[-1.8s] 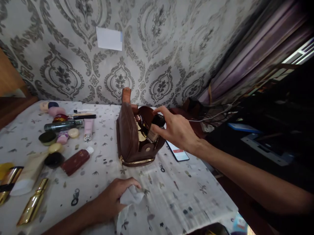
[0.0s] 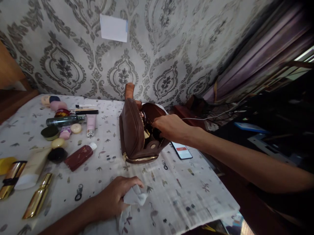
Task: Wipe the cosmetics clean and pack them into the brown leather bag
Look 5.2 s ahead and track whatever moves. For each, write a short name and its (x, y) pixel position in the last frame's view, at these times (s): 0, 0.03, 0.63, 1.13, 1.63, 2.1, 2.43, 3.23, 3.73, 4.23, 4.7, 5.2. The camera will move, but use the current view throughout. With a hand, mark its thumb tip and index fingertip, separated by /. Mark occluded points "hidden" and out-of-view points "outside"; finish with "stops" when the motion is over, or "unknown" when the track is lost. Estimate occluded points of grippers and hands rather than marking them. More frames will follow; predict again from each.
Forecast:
white cleaning wipe: (134, 197) (134, 197) (134, 199) (134, 195) (138, 205) (137, 196) (137, 197) outside outside (40, 143) (98, 145) (87, 149)
small yellow-capped container: (6, 165) (6, 165) (6, 165) (6, 165) (6, 165) (6, 165) (6, 165) (6, 165) (45, 159) (78, 155) (104, 151) (102, 156)
left hand: (145, 211)/(144, 192) (145, 211)/(144, 192) (144, 207)/(145, 193) (134, 202)/(143, 189) (134, 217)/(142, 208) (133, 206)/(143, 194) (133, 202)/(144, 194) outside (8, 161)/(13, 154) (47, 144)/(52, 144) (101, 144)/(102, 147) (92, 142)/(92, 135)
right hand: (161, 132)/(156, 129) (161, 132)/(156, 129) (161, 131)/(155, 130) (128, 151)/(137, 155) (84, 169)/(98, 172) (91, 161)/(99, 166) (92, 164)/(99, 167) (91, 161)/(96, 164) (91, 166)/(96, 170) (89, 171)/(92, 161) (96, 169)/(101, 159) (97, 173)/(97, 158)

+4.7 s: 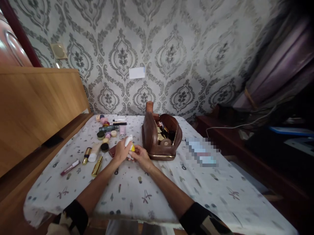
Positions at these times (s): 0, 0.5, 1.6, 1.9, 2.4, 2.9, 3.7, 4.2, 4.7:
white cleaning wipe: (129, 142) (122, 143) (127, 154) (128, 151) (130, 149) (129, 148) (127, 146) (128, 150) (126, 149)
left hand: (131, 141)/(131, 144) (125, 139)/(125, 135) (127, 138)/(134, 134) (130, 143)/(135, 137) (132, 152)/(136, 138) (127, 150)/(136, 142) (132, 151)/(135, 138) (135, 147)/(137, 141) (133, 151)/(136, 143)
right hand: (129, 152)/(130, 150) (129, 153)/(128, 148) (132, 149)/(132, 143) (130, 151)/(133, 143) (136, 144)/(135, 150) (137, 143)/(134, 150) (132, 149)/(136, 144) (135, 147)/(133, 140) (129, 154)/(134, 142)

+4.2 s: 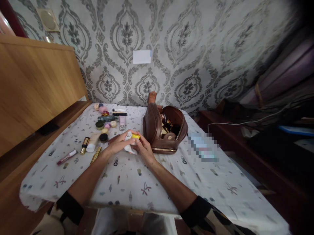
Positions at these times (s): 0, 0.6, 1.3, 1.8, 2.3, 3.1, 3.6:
white cleaning wipe: (129, 142) (127, 141) (157, 118) (176, 134) (157, 121) (157, 115) (128, 135)
small yellow-capped container: (135, 136) (134, 141) (167, 118) hidden hidden (167, 137) (167, 137)
left hand: (137, 140)/(139, 133) (135, 143)/(137, 135) (168, 120)/(166, 111) (174, 132)/(174, 131) (169, 136)/(170, 137) (165, 116)/(163, 115) (135, 136)/(132, 135)
right hand: (136, 139)/(134, 132) (130, 146)/(135, 133) (172, 144)/(166, 142) (178, 149)/(170, 144) (178, 150)/(170, 145) (176, 152)/(169, 142) (174, 147)/(174, 134)

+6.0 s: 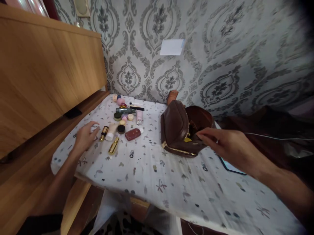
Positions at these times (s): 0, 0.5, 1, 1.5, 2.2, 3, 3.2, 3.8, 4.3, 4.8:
white cleaning wipe: (93, 129) (95, 121) (103, 119) (112, 116) (138, 129) (151, 127) (146, 127) (148, 132) (150, 135) (151, 136)
dark red bottle with white cap: (133, 134) (133, 134) (133, 134) (133, 134) (136, 132) (149, 140) (147, 137) (155, 130) (155, 133) (155, 136)
pink lip gloss tube with silver cap: hidden (99, 123) (111, 121) stops
right hand: (200, 132)/(199, 136) (151, 157)/(150, 163) (136, 146)/(135, 151) (140, 143)/(139, 148) (142, 141)/(142, 146) (157, 133)/(147, 133) (150, 139)/(146, 132) (156, 134)/(154, 127) (160, 131)/(152, 130) (163, 130)/(153, 131)

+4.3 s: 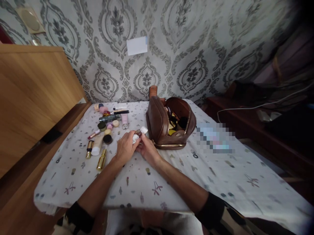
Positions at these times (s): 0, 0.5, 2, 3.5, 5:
white cleaning wipe: (135, 138) (136, 139) (139, 141) (139, 141) (131, 154)
left hand: (138, 137)/(136, 134) (139, 137)/(140, 136) (145, 150)/(143, 131) (145, 149)/(144, 131) (129, 128)/(134, 133)
right hand: (142, 133)/(135, 134) (145, 131)/(136, 134) (149, 129)/(140, 131) (149, 129)/(140, 132) (147, 135)/(148, 130)

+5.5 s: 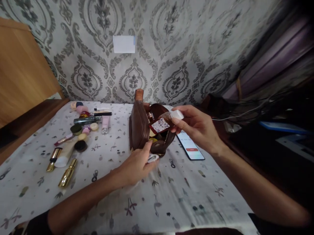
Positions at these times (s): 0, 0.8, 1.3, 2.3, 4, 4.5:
white cleaning wipe: (153, 158) (149, 164) (150, 165) (152, 156) hidden hidden
dark red bottle with white cap: (162, 124) (160, 134) (160, 133) (162, 135) (167, 135) (165, 135)
left hand: (159, 159)/(155, 141) (148, 166)/(157, 149) (148, 168)/(156, 149) (146, 156)/(152, 154) (151, 137)/(150, 135) (150, 141)/(150, 140)
right hand: (173, 121)/(172, 112) (167, 130)/(164, 125) (169, 130)/(165, 131) (161, 131)/(160, 131) (169, 133)/(165, 134) (168, 132)/(165, 134)

